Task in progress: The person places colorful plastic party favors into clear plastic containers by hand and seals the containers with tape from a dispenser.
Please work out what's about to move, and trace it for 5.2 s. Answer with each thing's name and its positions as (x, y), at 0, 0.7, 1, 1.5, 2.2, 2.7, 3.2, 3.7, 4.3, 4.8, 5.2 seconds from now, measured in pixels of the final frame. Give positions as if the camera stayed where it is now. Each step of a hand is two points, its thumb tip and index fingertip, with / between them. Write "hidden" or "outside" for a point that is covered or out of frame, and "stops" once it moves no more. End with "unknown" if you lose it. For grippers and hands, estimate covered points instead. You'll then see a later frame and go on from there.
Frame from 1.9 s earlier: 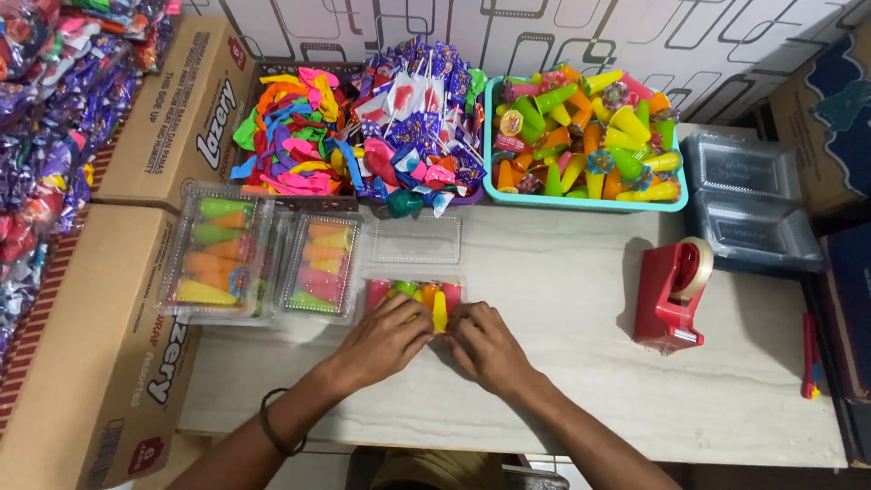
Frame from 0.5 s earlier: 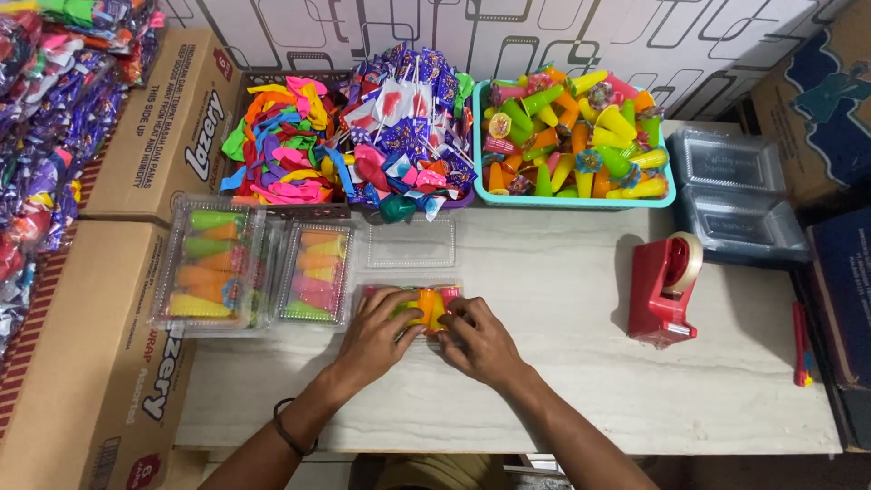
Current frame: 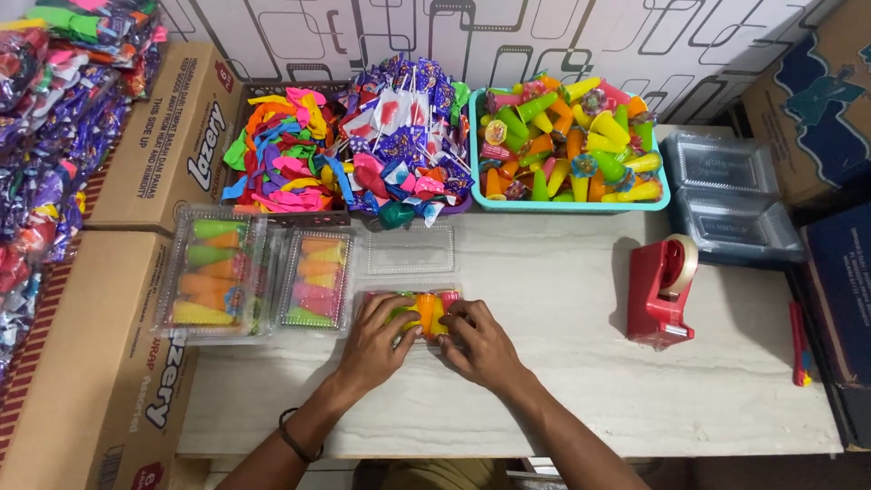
clear plastic clamshell container of colorful cones: (410, 312) (417, 315) (419, 315) (433, 330) (434, 332) (435, 333) (434, 330) (432, 332) (434, 333) (491, 246) (490, 241)
yellow plastic cone favor: (437, 317) (450, 340) (450, 340) (450, 340) (450, 340) (450, 340) (450, 340) (450, 340) (450, 340) (517, 252) (520, 241)
left hand: (417, 327)/(418, 320) (385, 304)/(372, 272) (381, 295)/(366, 261) (380, 304)/(358, 271) (377, 307)/(378, 283) (373, 317)/(379, 309) (367, 335)/(380, 328) (402, 373)/(393, 342) (406, 379)/(397, 344) (466, 278)/(462, 248) (471, 278)/(462, 248)
right hand: (439, 338)/(439, 322) (467, 304)/(465, 295) (456, 270)/(466, 263) (483, 286)/(485, 282) (488, 295)/(485, 289) (492, 299)/(486, 291) (481, 321)/(484, 299) (475, 331)/(481, 295) (475, 356)/(481, 304) (527, 279)/(526, 248) (521, 279)/(527, 246)

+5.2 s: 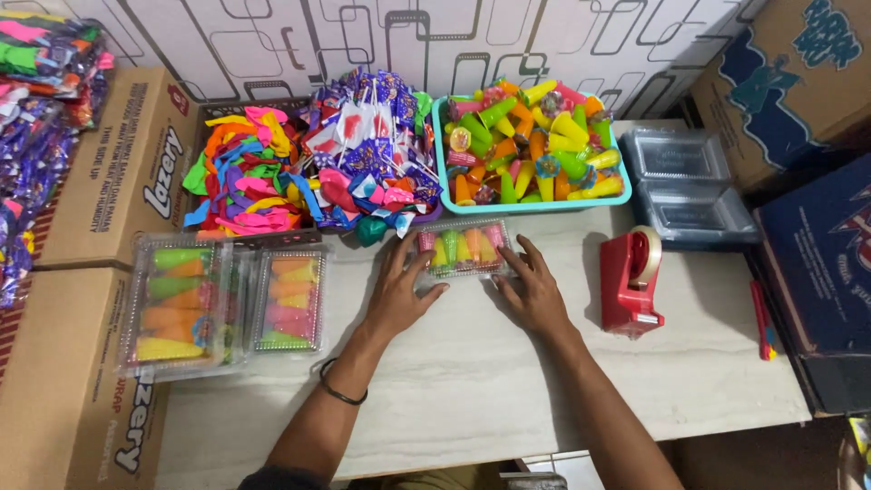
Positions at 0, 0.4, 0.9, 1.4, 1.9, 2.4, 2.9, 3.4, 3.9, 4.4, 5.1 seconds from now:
red tape dispenser: (630, 283) (630, 283) (630, 283) (630, 283) (630, 283) (625, 273) (621, 254) (623, 257) (623, 256) (622, 255) (618, 263)
strip of clear tape: hidden hidden hidden hidden hidden hidden hidden hidden hidden (632, 304) (564, 325)
left hand: (445, 287)/(434, 257) (433, 276)/(435, 259) (443, 281)/(452, 273) (480, 295)/(491, 292) (593, 327)/(602, 304) (621, 316)/(625, 304) (620, 299)/(621, 286) (622, 299)/(622, 285) (622, 298)/(622, 284) (620, 298)/(619, 285) (463, 292)/(473, 285)
right hand: (494, 283)/(498, 251) (496, 282)/(505, 248) (505, 278)/(505, 250) (523, 288)/(542, 251) (669, 307)/(671, 302) (636, 298)/(633, 304) (634, 281)/(629, 286) (636, 290)/(636, 300) (638, 305)/(638, 318) (627, 303)/(620, 313) (555, 334)/(575, 306)

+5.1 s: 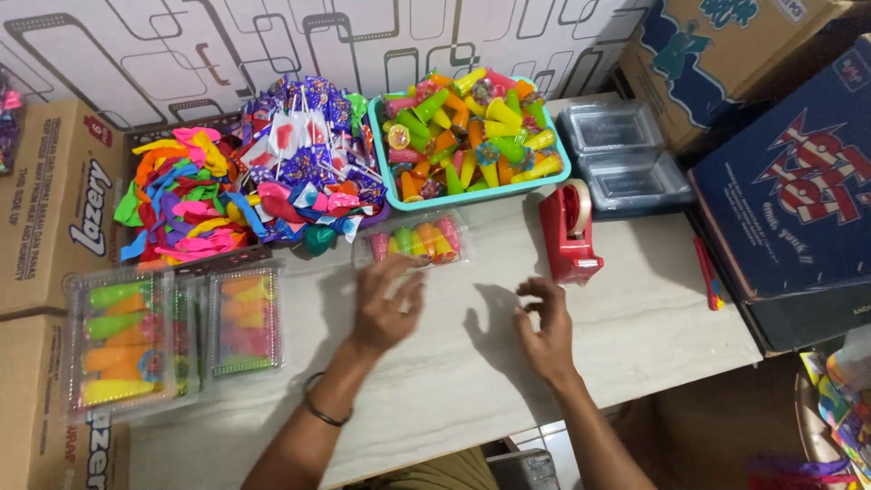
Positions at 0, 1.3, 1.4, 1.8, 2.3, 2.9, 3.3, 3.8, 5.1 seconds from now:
strip of clear tape: (524, 301) (402, 282) (399, 285) (395, 285) (394, 284) (392, 277) (393, 278) stops
left hand: (419, 282)/(427, 274) (380, 278)/(384, 273) (379, 278)/(384, 273) (381, 279)/(384, 273) (379, 278)/(384, 272) (379, 281)/(387, 269) stops
right hand: (516, 310)/(532, 281) (402, 281)/(401, 288) (399, 284)/(401, 292) (398, 287)/(398, 296) (400, 287)/(401, 297) (398, 285)/(400, 296) (398, 289)/(401, 297) (402, 288)/(404, 297) (401, 299)/(412, 295)

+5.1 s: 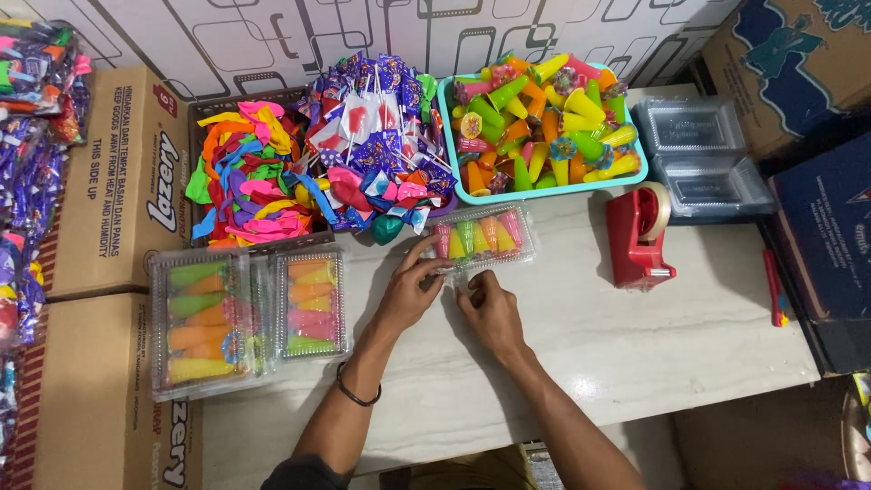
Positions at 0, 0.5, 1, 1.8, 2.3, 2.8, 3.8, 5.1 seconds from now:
left hand: (443, 277)/(454, 264) (443, 279)/(455, 264) (445, 279)/(453, 265) (444, 278)/(453, 263) (459, 273)/(456, 259) (633, 285)/(632, 264) (637, 276)/(644, 263) (635, 276)/(640, 263)
right hand: (461, 292)/(472, 289) (455, 282)/(459, 282) (456, 282)/(465, 283) (455, 281)/(463, 281) (611, 281)/(615, 271) (656, 255)/(652, 263) (663, 264)/(659, 276) (659, 278)/(656, 288)

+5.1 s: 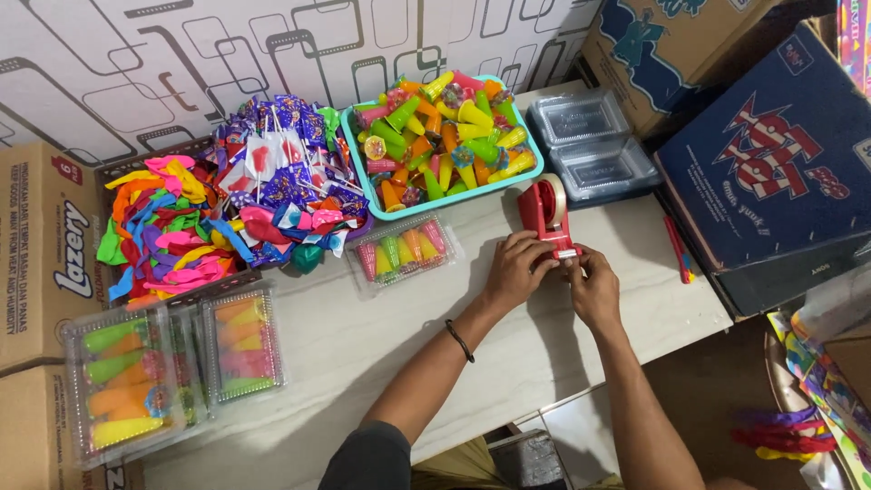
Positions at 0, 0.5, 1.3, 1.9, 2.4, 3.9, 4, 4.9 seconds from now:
strip of clear tape: (570, 263) (569, 263) (566, 268) (463, 276) (450, 268) (453, 272) (449, 269) hidden
left hand: (554, 261)/(556, 248) (555, 261)/(554, 248) (518, 268)/(526, 249) (436, 267)/(443, 254) (435, 271)/(444, 257) (435, 277)/(443, 256) stops
right hand: (569, 259)/(569, 269) (570, 261)/(568, 267) (563, 267)/(565, 271) (463, 277)/(463, 281) (455, 269)/(456, 278) (452, 284)/(454, 266) (453, 278)/(453, 263) (447, 265)/(454, 273)

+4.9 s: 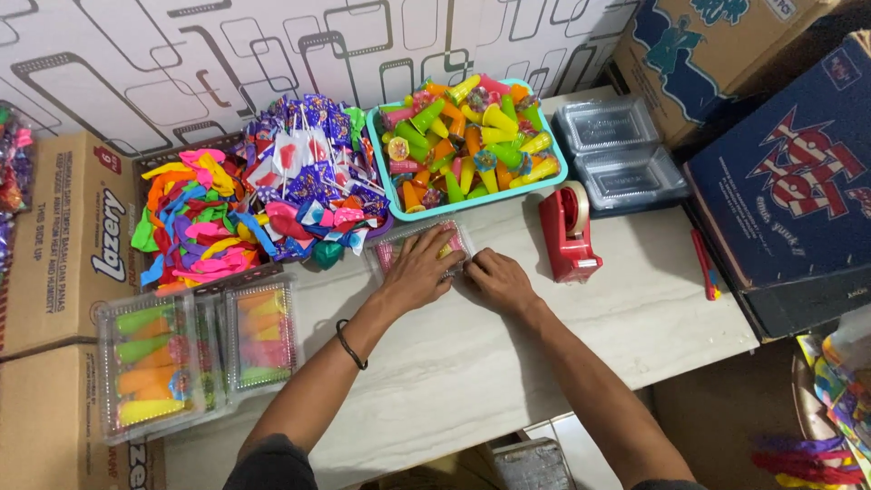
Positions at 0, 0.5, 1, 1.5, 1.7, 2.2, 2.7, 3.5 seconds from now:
clear plastic clamshell container of colorful cones: (421, 253) (421, 253) (421, 256) (410, 293) (353, 323) (251, 346) stops
yellow plastic cone favor: (445, 250) (445, 250) (445, 250) (431, 278) (368, 295) (253, 317) (249, 311) (247, 310)
left hand: (449, 279)/(460, 257) (449, 280)/(460, 258) (388, 272)/(377, 263) (373, 313)/(360, 305) (318, 368)/(312, 364) (236, 406)/(241, 410) (242, 401)/(250, 406) (237, 405)/(250, 408)
right hand: (465, 268)/(471, 276) (463, 270)/(470, 278) (474, 243)/(482, 235) (440, 262)/(450, 254) (373, 281)/(377, 259) (277, 318)/(268, 285) (279, 311)/(261, 287) (266, 327)/(257, 282)

